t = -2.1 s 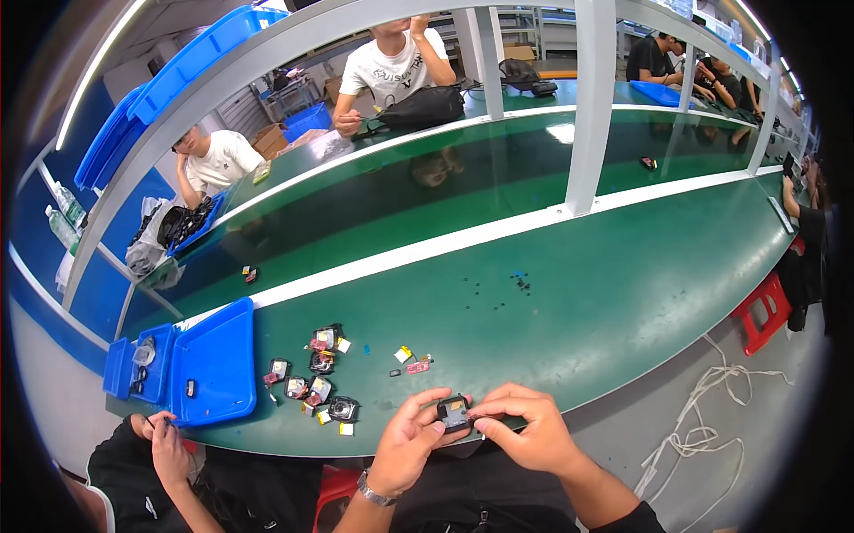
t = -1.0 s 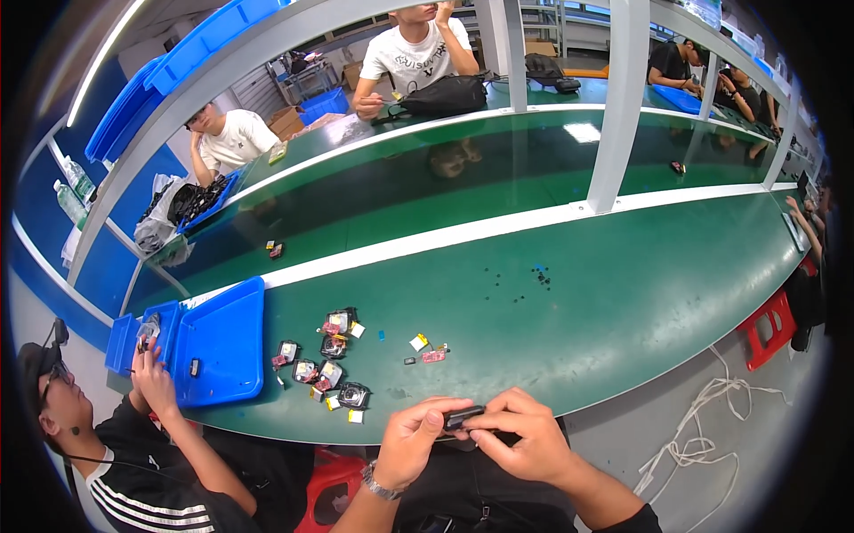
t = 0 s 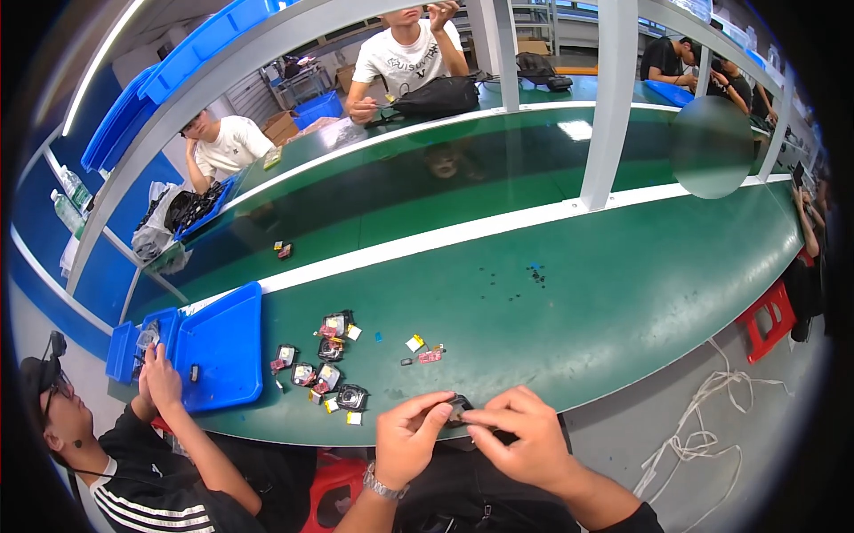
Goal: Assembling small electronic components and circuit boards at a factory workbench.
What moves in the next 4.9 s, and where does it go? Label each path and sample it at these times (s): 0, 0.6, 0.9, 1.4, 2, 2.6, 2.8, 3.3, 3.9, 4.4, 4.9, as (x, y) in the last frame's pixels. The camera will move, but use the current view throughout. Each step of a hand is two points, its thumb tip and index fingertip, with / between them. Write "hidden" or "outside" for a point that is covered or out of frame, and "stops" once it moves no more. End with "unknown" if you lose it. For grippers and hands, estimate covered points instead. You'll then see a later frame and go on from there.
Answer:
black watch case with red circuit board and battery: (456, 408) (458, 396) (458, 398) (457, 398) (461, 400) (474, 399) (474, 399) (477, 399) (466, 402) (455, 402) (452, 409)
left hand: (443, 405)/(447, 392) (472, 422)/(467, 407) (474, 429)/(462, 412) (466, 419)/(464, 410) (460, 425)/(446, 391) (470, 419)/(469, 366) (471, 418)/(471, 367) (471, 419)/(472, 365) (465, 419)/(464, 364) (448, 420)/(448, 387) (434, 422)/(439, 402)
right hand: (477, 426)/(470, 411) (498, 401)/(494, 388) (491, 401)/(491, 388) (485, 420)/(483, 403) (497, 413)/(502, 395) (487, 406)/(489, 393) (489, 403)/(491, 390) (489, 401)/(491, 381) (480, 408)/(476, 396) (467, 415)/(462, 408) (461, 422)/(459, 415)

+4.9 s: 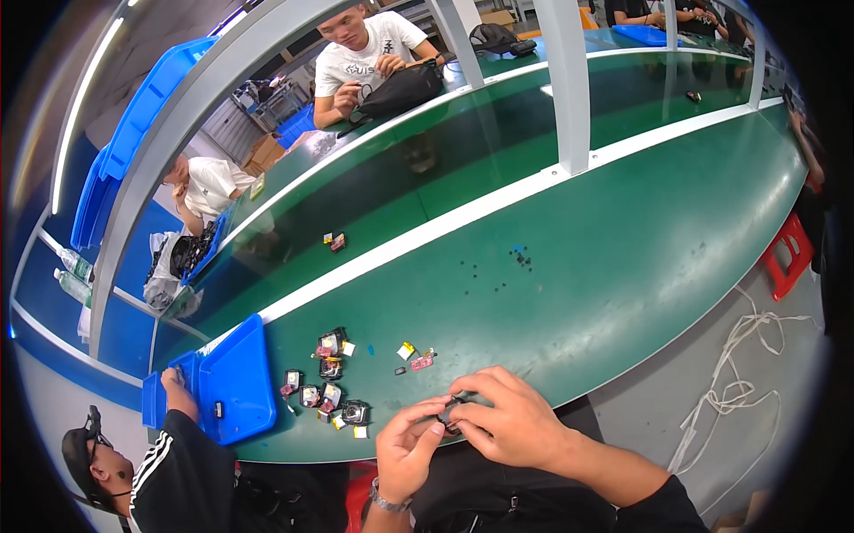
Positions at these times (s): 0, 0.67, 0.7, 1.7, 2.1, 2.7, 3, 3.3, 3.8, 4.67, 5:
left hand: (438, 427)/(439, 406) (428, 431)/(428, 414) (427, 431)/(428, 414) (417, 394)/(421, 374) (416, 394)/(422, 378) (435, 422)/(431, 405) (437, 424)/(431, 407) (438, 422)/(434, 405) (437, 425)/(435, 409) (439, 422)/(437, 405) (438, 417)/(436, 399)
right hand: (463, 425)/(458, 418) (451, 432)/(454, 424) (451, 432)/(454, 424) (429, 418)/(434, 418) (424, 420)/(432, 420) (454, 426)/(448, 417) (454, 427)/(447, 418) (456, 424)/(448, 415) (458, 430)/(445, 420) (458, 427)/(446, 418) (460, 429)/(444, 411)

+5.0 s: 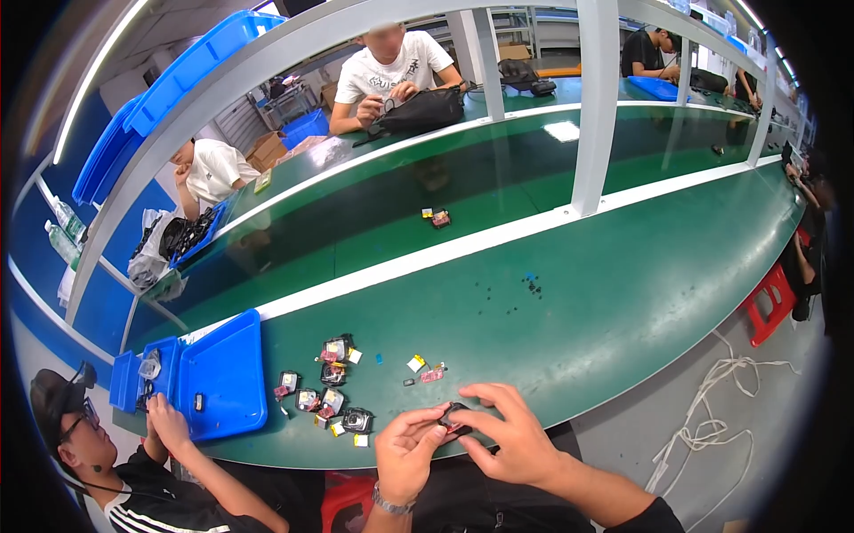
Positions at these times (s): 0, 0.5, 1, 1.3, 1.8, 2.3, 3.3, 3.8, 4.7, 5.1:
right hand: (464, 441)/(453, 422) (474, 429)/(476, 411) (475, 426)/(477, 412) (473, 430)/(463, 416) (463, 435)/(456, 424) (465, 429)/(459, 420) (466, 417)/(466, 401) (471, 427)/(465, 407) (465, 422)/(462, 413) (471, 427)/(467, 419)

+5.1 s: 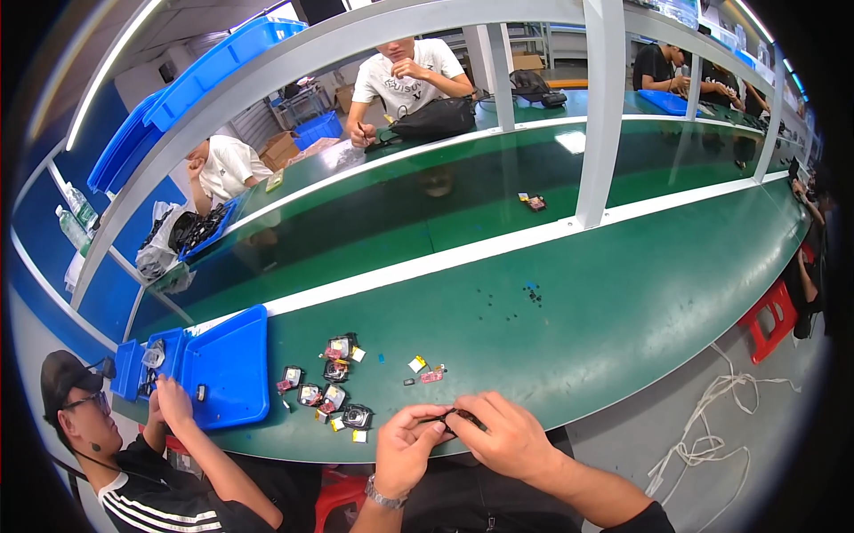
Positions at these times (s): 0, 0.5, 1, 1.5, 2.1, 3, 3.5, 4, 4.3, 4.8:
black watch case with red circuit board and battery: (448, 417) (446, 418) (445, 418) (451, 417) (454, 422) (458, 420) (458, 423) (444, 390) (400, 242) (459, 231)
right hand: (468, 428)/(464, 420) (471, 423)/(467, 414) (462, 427)/(462, 418) (468, 428)/(464, 419) (469, 434)/(467, 429) (461, 421)/(467, 411) (465, 418)/(470, 406) (469, 406)/(477, 388) (476, 408)/(480, 394) (488, 396)/(490, 387)

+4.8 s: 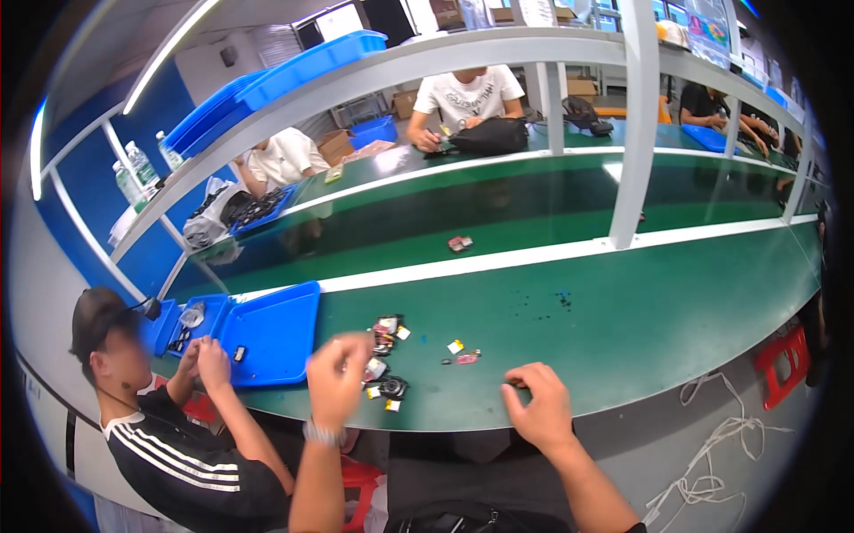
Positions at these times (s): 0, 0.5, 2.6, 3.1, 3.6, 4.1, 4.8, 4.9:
black watch case with red circuit board and battery: (392, 388) (392, 388) (503, 399) (502, 401) (502, 401) (468, 402) (474, 398) (474, 398)
left hand: (360, 350)/(366, 341) (381, 428)/(383, 419) (486, 346)/(487, 338) (508, 294)/(510, 287) (496, 313)/(493, 312) (455, 404)/(453, 392) (457, 417)/(453, 403) (457, 417)/(454, 403)
right hand: (508, 388)/(511, 379) (431, 385)/(433, 359) (510, 401)/(510, 395) (505, 402)/(505, 396) (509, 402)/(512, 395) (477, 410)/(478, 402) (475, 416)/(475, 410) (476, 415)/(476, 409)

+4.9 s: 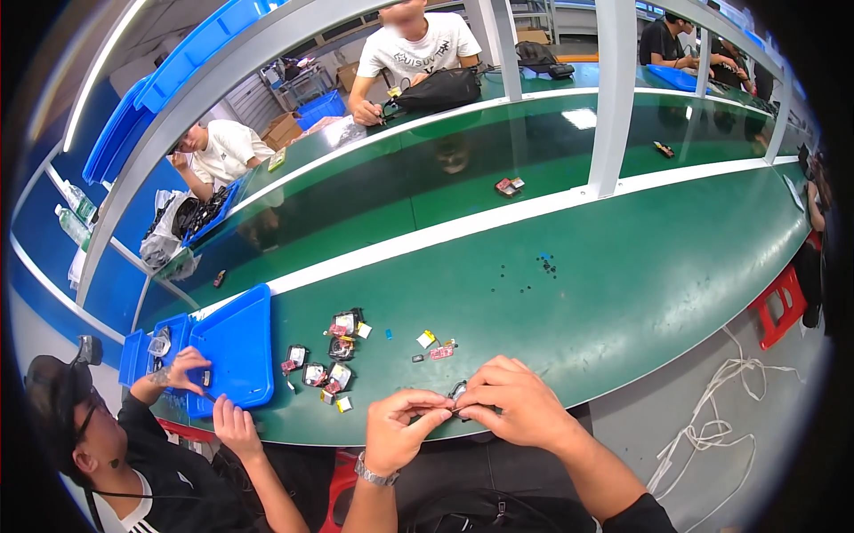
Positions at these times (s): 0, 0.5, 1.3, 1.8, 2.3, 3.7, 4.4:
black watch case with red circuit board and battery: (460, 398) (471, 400) (457, 403) (454, 405) (455, 406) (452, 450) (456, 451)
left hand: (445, 414)/(439, 399) (452, 409)/(450, 395) (441, 414)/(438, 392) (441, 421)/(442, 394) (443, 425)/(448, 393) (439, 458)/(443, 436) (441, 461)/(447, 441)
right hand: (466, 413)/(464, 405) (472, 413)/(470, 404) (464, 415)/(456, 408) (462, 417)/(459, 413) (462, 419)/(460, 416) (456, 466)/(455, 457) (455, 470)/(450, 452)

